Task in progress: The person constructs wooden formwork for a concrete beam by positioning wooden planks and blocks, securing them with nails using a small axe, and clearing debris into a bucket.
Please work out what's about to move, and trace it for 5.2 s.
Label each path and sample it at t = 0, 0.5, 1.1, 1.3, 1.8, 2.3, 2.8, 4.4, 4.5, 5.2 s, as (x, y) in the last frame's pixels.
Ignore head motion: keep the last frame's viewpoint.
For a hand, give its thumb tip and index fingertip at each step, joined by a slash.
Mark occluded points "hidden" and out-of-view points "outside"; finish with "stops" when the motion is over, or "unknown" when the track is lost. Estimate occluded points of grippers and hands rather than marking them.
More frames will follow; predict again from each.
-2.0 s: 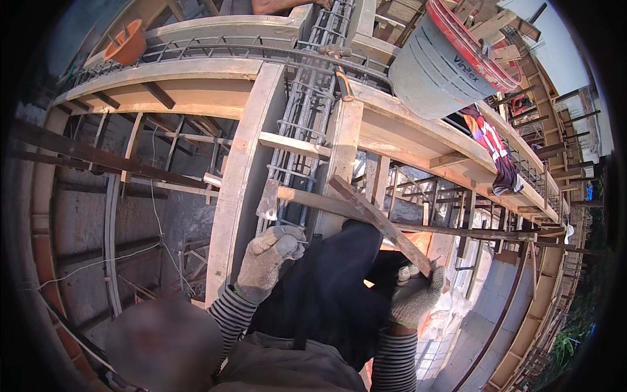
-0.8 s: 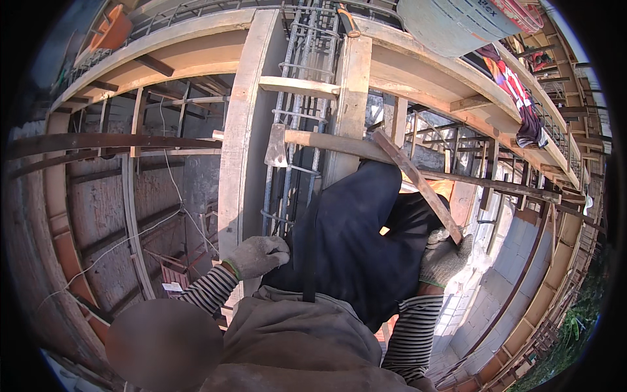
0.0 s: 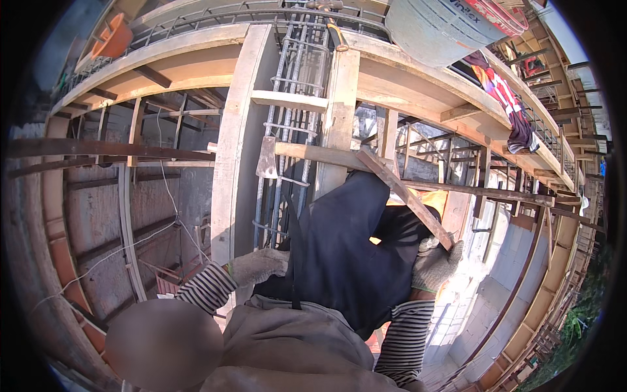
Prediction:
short wooden plank: (407, 197) (402, 207) (353, 214) (301, 182) (288, 161) (309, 132) (313, 131) (312, 132) (310, 133) (281, 131)
small axe with wooden handle: (318, 154) (318, 154) (318, 154) (318, 154) (335, 121) (446, 155) (404, 155) (388, 152) (389, 149) (471, 198)
left hand: (286, 267)/(298, 265) (270, 250)/(267, 238) (292, 223)/(291, 206) (271, 230)/(266, 221) (256, 203)/(248, 178) (286, 140)/(285, 132) (288, 134)/(288, 129) (291, 137)/(293, 128) (290, 138)/(292, 128) (269, 146)/(263, 132)
right hand: (463, 245)/(452, 233) (467, 251)/(452, 236) (408, 216)/(391, 192) (365, 175)/(381, 155) (367, 153)/(378, 138) (428, 179)/(430, 175) (394, 183)/(404, 176) (389, 180)/(403, 171) (389, 178)/(402, 169) (449, 218)/(447, 220)

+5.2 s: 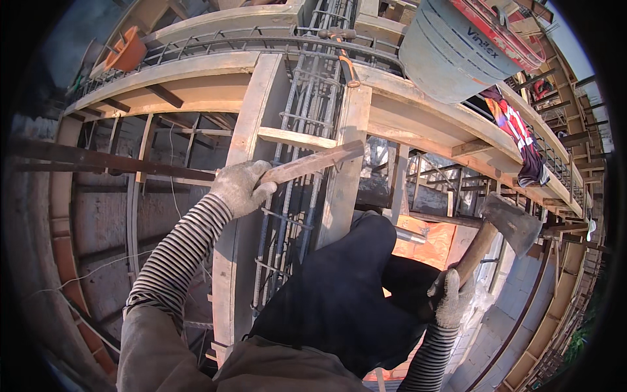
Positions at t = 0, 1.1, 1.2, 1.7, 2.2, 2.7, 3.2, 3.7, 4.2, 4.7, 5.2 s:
short wooden plank: (286, 172) (287, 155) (282, 160) (287, 159) (296, 157) (294, 164) (283, 177) (291, 227) (288, 186) (290, 197) (293, 195)
small axe with wooden handle: (476, 250) (469, 271) (469, 270) (468, 270) (464, 271) (465, 270) (406, 247) (411, 243) (416, 186) (376, 186) (353, 196)
left hand: (273, 188)/(267, 172) (298, 146)/(303, 147) (287, 153)/(296, 151) (298, 154)/(304, 154) (314, 156)/(313, 153) (303, 166)/(303, 154) (274, 173)/(303, 158) (302, 278)/(298, 249) (287, 198)/(273, 183) (284, 208)/(274, 199) (281, 207)/(275, 199)
right hand: (452, 269)/(450, 269) (461, 282)/(454, 282) (459, 280)/(452, 281) (458, 275)/(448, 276) (463, 276)/(452, 278) (457, 275)/(451, 277) (360, 292)/(381, 270) (364, 272)/(381, 260) (390, 225)/(410, 207) (373, 222)/(389, 202) (362, 225)/(376, 215)

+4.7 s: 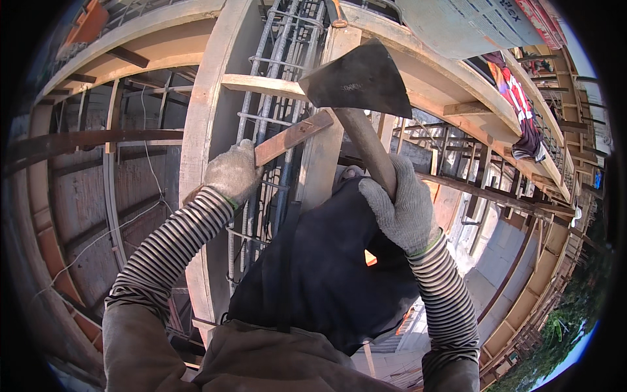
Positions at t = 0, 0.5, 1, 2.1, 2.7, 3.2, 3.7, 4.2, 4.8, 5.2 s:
short wooden plank: (263, 154) (266, 151) (218, 151) (273, 162) hidden (470, 191) (376, 241) (268, 147) (319, 179) (339, 200)
small axe with wooden handle: (367, 142) (336, 153) (312, 129) (306, 159) stops
dark metal crowbar: hidden hidden hidden hidden hidden (546, 177) (473, 226) (377, 298) (408, 303) (383, 297)
left hand: (256, 166)/(244, 157) (253, 166)/(246, 156) (244, 221)/(242, 208) (280, 203)/(272, 197) (553, 88)/(526, 43) (465, 268)/(471, 245) (375, 306)/(372, 288) (307, 249)/(310, 220) (315, 248)/(311, 214) (309, 257)/(297, 240)
right hand: (361, 185)/(381, 161) (347, 188)/(363, 175) (346, 160)/(350, 135) unknown

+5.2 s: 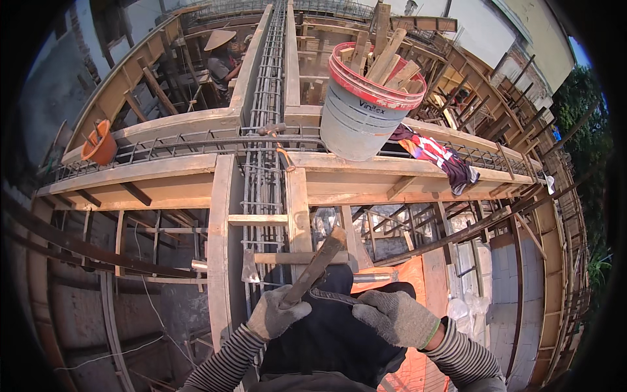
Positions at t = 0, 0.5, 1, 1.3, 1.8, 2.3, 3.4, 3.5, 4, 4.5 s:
short wooden plank: (313, 269) (304, 259) (227, 257) (232, 239) (255, 264) (260, 277) (247, 265) (252, 265) (237, 248) (252, 244)
dark metal crowbar: (351, 301) (343, 296) (310, 316) (337, 270) (337, 318) (343, 319) (399, 212) (413, 182) (387, 73) (415, 93)
left hand: (306, 306)/(297, 302) (298, 300)/(290, 302) (255, 286)/(266, 295) (218, 280)/(257, 283) (232, 289)/(249, 300) (246, 305)/(258, 315) (257, 285)/(263, 290) (260, 285)/(267, 289) (240, 273)/(229, 268) (245, 259)/(231, 249)
right hand: (357, 315)/(359, 309) (348, 316)/(346, 305) (364, 366)/(360, 369) (369, 353)/(367, 347) (420, 353)/(416, 346) (432, 342)/(429, 352) (400, 258)/(404, 261) (406, 234)/(408, 241) (414, 93)/(424, 102) (427, 95)/(425, 87)

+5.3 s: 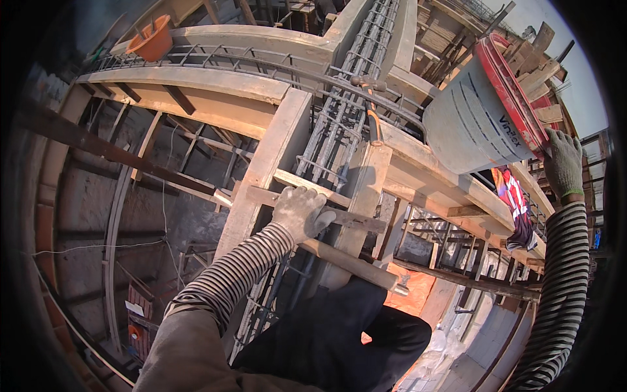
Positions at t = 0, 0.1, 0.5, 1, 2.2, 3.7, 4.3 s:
short wooden plank: (315, 210) (317, 207) (306, 205) (295, 201) (294, 203) (293, 198) (301, 199)
small axe with wooden handle: (333, 255) (333, 255) (333, 255) (333, 255) (326, 251) (370, 225) (306, 216)
dark metal crowbar: (545, 142) (547, 143) (545, 140) (567, 147) stops
left hand: (327, 214)/(319, 201) (334, 216)/(319, 199) (322, 209)/(305, 199) (307, 196)/(294, 194) (310, 201)/(300, 194) (239, 167)/(237, 166) (243, 164)/(240, 165)
right hand: (551, 151)/(550, 128) (549, 151)/(551, 129) (547, 149)/(550, 125) (414, 215)/(428, 189) (351, 247)/(372, 223) (349, 302)/(355, 286) (304, 282)/(318, 264)

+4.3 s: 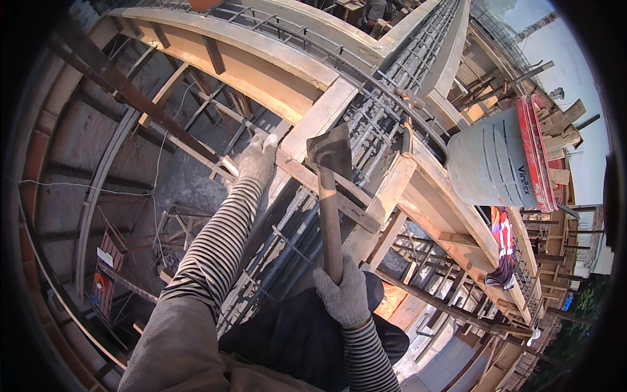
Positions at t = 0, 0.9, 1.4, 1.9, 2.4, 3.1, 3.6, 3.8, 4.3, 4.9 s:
small axe with wooden handle: (329, 206) (352, 188) (355, 200) (309, 193) (287, 195) (403, 296) (393, 304) (393, 305) (392, 286) (369, 267)
left hand: (271, 138)/(264, 139) (271, 139)/(266, 140) (273, 139)/(266, 141) (269, 143)/(269, 143) (262, 143)/(262, 143) (319, 176)/(322, 165) (333, 178)/(334, 159) (309, 273)/(303, 264) (278, 324)/(285, 315) (279, 276)/(283, 269)
right hand: (316, 269)/(329, 255) (315, 247)/(324, 246) (308, 243)/(316, 243) (303, 251)/(311, 251) (292, 246)/(303, 242) (375, 332)/(376, 333) (368, 337)/(365, 339) (367, 332)/(365, 332) (356, 329)/(358, 330) (338, 318)/(346, 314)

